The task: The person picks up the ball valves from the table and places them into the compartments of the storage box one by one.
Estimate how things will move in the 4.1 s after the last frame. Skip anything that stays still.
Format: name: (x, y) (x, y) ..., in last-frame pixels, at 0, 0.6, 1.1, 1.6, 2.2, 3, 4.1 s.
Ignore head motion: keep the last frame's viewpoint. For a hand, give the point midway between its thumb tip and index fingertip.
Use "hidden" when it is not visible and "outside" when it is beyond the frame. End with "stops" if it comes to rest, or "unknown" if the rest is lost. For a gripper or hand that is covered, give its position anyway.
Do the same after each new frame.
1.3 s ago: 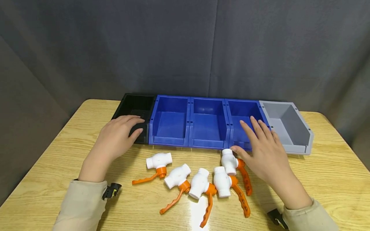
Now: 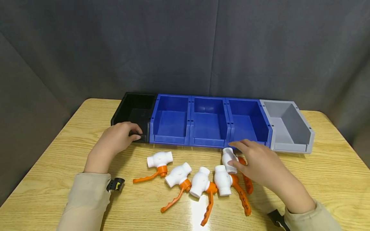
white ball valve with orange handle: (234, 162) (234, 162) (233, 164) (233, 164) (236, 165) (263, 150) (293, 122)
right hand: (227, 152) (225, 161) (222, 162) (223, 163) (225, 165) (247, 153) (276, 126)

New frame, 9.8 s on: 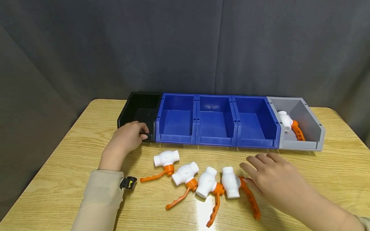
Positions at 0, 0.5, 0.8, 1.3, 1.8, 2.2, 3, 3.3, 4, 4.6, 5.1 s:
white ball valve with orange handle: (234, 183) (234, 183) (234, 183) (234, 183) (234, 183) (234, 183) (235, 184) (236, 183) (246, 163) (255, 144) (259, 129)
right hand: (240, 167) (230, 171) (227, 172) (219, 179) (219, 182) (219, 183) (222, 184) (224, 184) (232, 166) (240, 148) (244, 134)

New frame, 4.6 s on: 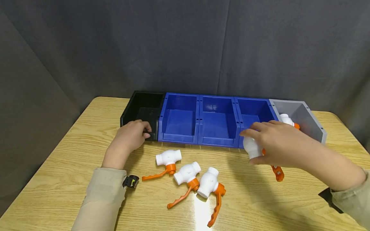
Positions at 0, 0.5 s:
white ball valve with orange handle: (257, 146) (262, 131)
right hand: (242, 149) (247, 135)

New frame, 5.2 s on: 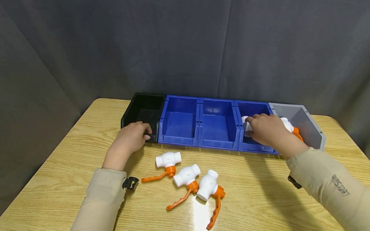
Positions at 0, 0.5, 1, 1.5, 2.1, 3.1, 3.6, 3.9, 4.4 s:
right hand: (244, 128) (248, 130) (245, 136) (236, 147) (225, 158) (211, 176) (204, 181) (202, 181) (201, 184)

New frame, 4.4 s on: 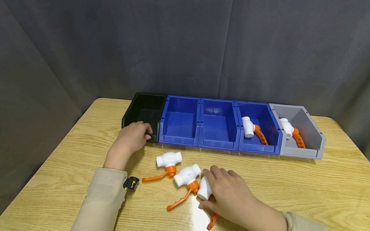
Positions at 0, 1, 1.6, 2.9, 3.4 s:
white ball valve with orange handle: (211, 187) (213, 189) (215, 181) (225, 142) (222, 129)
right hand: (202, 184) (203, 184) (207, 176) (216, 143) (215, 132)

